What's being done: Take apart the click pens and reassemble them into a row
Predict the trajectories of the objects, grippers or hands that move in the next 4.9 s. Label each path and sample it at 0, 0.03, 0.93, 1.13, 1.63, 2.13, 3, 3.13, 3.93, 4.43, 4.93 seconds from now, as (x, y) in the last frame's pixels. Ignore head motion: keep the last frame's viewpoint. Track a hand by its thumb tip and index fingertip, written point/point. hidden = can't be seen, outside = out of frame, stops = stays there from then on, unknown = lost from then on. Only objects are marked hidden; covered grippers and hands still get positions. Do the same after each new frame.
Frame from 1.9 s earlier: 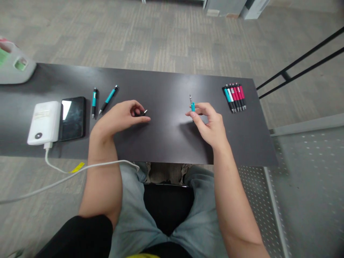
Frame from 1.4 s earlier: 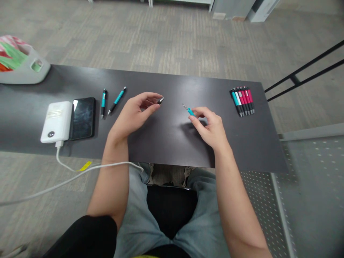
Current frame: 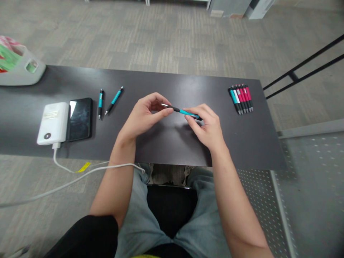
teal click pen: (187, 113) (187, 113) (189, 116) (188, 116) (188, 119) (188, 117) (189, 115) (190, 115) (202, 120) (202, 112) (206, 111)
black pen grip with metal tip: (174, 109) (174, 109) (177, 113) (177, 113) (177, 115) (178, 114) (180, 111) (181, 112) (188, 120) (190, 122) (195, 120)
left hand: (180, 114)/(167, 108) (181, 114)/(168, 109) (182, 116)/(170, 114) (182, 115)/(169, 113) (183, 118)/(171, 114) (184, 117)/(171, 114) (178, 104)/(171, 114) (180, 104)/(172, 114) (187, 123)/(181, 112) (192, 118)/(188, 120) (201, 130)/(194, 123)
right hand: (185, 117)/(181, 113) (185, 117)/(181, 112) (185, 120)/(188, 117) (185, 118)/(186, 120) (187, 119)/(187, 122) (183, 120)/(185, 121) (187, 117)/(187, 118) (187, 116)/(186, 119) (194, 111)/(209, 101) (201, 102)/(211, 90) (199, 102)/(207, 98)

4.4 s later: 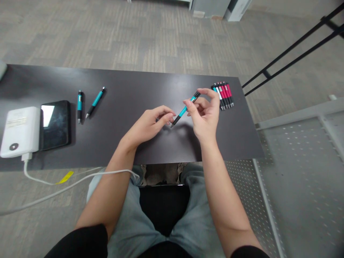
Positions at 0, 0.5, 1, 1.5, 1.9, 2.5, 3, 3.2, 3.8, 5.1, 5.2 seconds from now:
teal click pen: (184, 110) (188, 109) (201, 91) (214, 96) stops
black pen grip with metal tip: (176, 120) (180, 118) hidden hidden hidden hidden (218, 106) stops
teal click pen: (97, 100) (97, 100) (97, 100) (97, 100) (97, 100) (93, 100) (112, 94) (142, 97) (197, 106) (173, 113) (172, 112)
black pen grip: (91, 110) (91, 110) (91, 110) (91, 110) (91, 110) (110, 107) (128, 105) (134, 104) (179, 111) (168, 103) (167, 103)
small metal pen tip: (87, 116) (87, 116) (87, 116) (87, 116) (87, 116) hidden hidden hidden (173, 113) (158, 95) (157, 95)
left hand: (177, 116)/(174, 119) (187, 127)/(181, 121) (174, 119)/(169, 113) (165, 113)/(162, 113) (166, 114)/(163, 115) (107, 101)/(103, 96) (111, 105)/(111, 107) (139, 107)/(139, 108) (155, 104)/(153, 108) (159, 87)/(164, 95) (159, 86)/(163, 96)
right hand: (185, 100)/(194, 88) (183, 100)/(191, 96) (195, 105)/(198, 101) (216, 103)/(216, 105) (215, 102)/(216, 104) (215, 103)/(218, 100) (182, 102)/(186, 96) (160, 97)/(165, 95) (232, 86)/(209, 111) (168, 110)/(168, 125) (167, 109)/(166, 124)

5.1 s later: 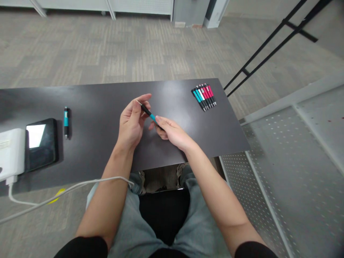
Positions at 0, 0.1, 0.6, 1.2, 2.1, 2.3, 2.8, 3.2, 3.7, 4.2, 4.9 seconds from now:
teal click pen: (153, 118) (152, 118) (151, 114) (157, 115) (147, 117) (137, 125) (138, 116) (135, 116) (135, 120) (132, 120) (136, 119)
black pen grip: (146, 110) (145, 110) (143, 108) (150, 107) (140, 109) (127, 115) (131, 111) (126, 109) (127, 115) (126, 116) (117, 109)
small metal pen tip: (139, 103) (139, 103) (138, 104) hidden hidden hidden (120, 118) stops
left hand: (138, 95)/(147, 102) (137, 95)/(145, 104) (134, 96)/(143, 101) (129, 94)/(134, 99) (140, 110)/(137, 108) (140, 106)/(149, 106) (140, 102)/(150, 108) (138, 100)/(145, 105) (142, 102)/(141, 108) (139, 103)/(139, 108) (130, 98)/(129, 103)
right hand: (150, 116)/(154, 130) (149, 115)/(152, 129) (153, 114)/(152, 121) (152, 114)/(154, 117) (149, 112)/(148, 121) (145, 111)/(145, 129) (146, 115)/(149, 125) (144, 115)/(145, 121) (138, 118)/(147, 119) (139, 116)/(146, 122) (139, 118)/(145, 120)

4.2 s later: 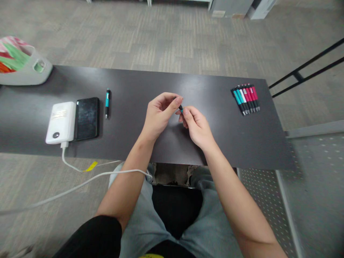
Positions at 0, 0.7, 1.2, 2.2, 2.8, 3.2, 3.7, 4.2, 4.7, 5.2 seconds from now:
teal click pen: (183, 112) (182, 112) (184, 111) (185, 111) (185, 111) (189, 114) (187, 114) (193, 110) (192, 112) (191, 112)
black pen grip: (181, 108) (172, 98) (169, 96) (178, 103) (179, 102) (178, 102) (162, 90) (167, 96) (165, 105) (164, 109)
white ink refill: hidden hidden hidden hidden hidden hidden (181, 108) (188, 104) (186, 105) (184, 106)
small metal spring: hidden hidden hidden hidden hidden hidden (179, 106) (186, 102) (185, 104) (182, 104)
left hand: (186, 95)/(179, 101) (176, 88)/(170, 94) (179, 93)/(172, 94) (190, 109)/(178, 105) (190, 106)/(179, 104) (189, 103)/(177, 104) (167, 86)/(161, 90) (174, 96)/(166, 97) (165, 105)/(165, 101) (166, 115)/(166, 104)
right hand: (179, 108)/(180, 116) (177, 111)/(179, 113) (180, 110)/(180, 113) (185, 109)/(183, 109) (178, 113)/(183, 115) (176, 113)/(185, 110) (180, 111)/(182, 116) (187, 106)/(187, 112) (185, 109)/(186, 113) (184, 110)/(185, 114)

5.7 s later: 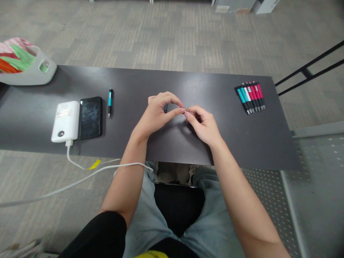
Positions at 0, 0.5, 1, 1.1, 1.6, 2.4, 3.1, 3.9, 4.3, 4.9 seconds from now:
teal click pen: (193, 115) (208, 112) (206, 113) (205, 113) (203, 114) (197, 114) (212, 108) (203, 111) (195, 110) (195, 99)
white ink refill: (184, 110) (196, 103) (195, 105) (194, 105) (190, 107) (186, 111) (182, 111) (178, 110) stops
small metal spring: (181, 108) (172, 98) hidden hidden hidden hidden hidden hidden (171, 108) (171, 108)
right hand: (182, 113)/(183, 117) (194, 106)/(197, 111) (194, 108)/(196, 112) (194, 109)/(195, 113) (191, 110)/(193, 115) (187, 113)/(186, 116) (203, 107)/(207, 106) (195, 112)/(195, 111) (185, 110)/(187, 111) (190, 100)/(190, 101)

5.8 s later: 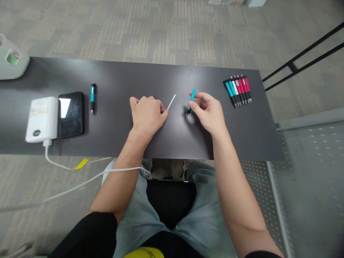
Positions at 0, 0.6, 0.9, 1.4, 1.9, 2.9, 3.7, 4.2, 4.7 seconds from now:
teal click pen: (191, 100) (177, 107) (177, 106) (178, 105) (198, 105) (193, 107) (190, 105) (191, 106) (189, 105)
white ink refill: (170, 103) (162, 106) (162, 105) (163, 103) (174, 100) (176, 97) (173, 94) (176, 96) (173, 90)
left hand: (170, 109)/(163, 116) (165, 106)/(160, 110) (169, 108)/(160, 104) (167, 106)/(159, 108) (162, 106)/(163, 108) (179, 97)/(172, 91) (178, 93)/(166, 85) (181, 92)/(166, 90) (176, 90)/(162, 90)
right hand: (187, 103)/(188, 97) (177, 104)/(176, 99) (177, 106)/(177, 101) (177, 105)/(183, 105) (195, 108)/(198, 108) (189, 110)/(187, 107) (188, 107)/(185, 106) stops

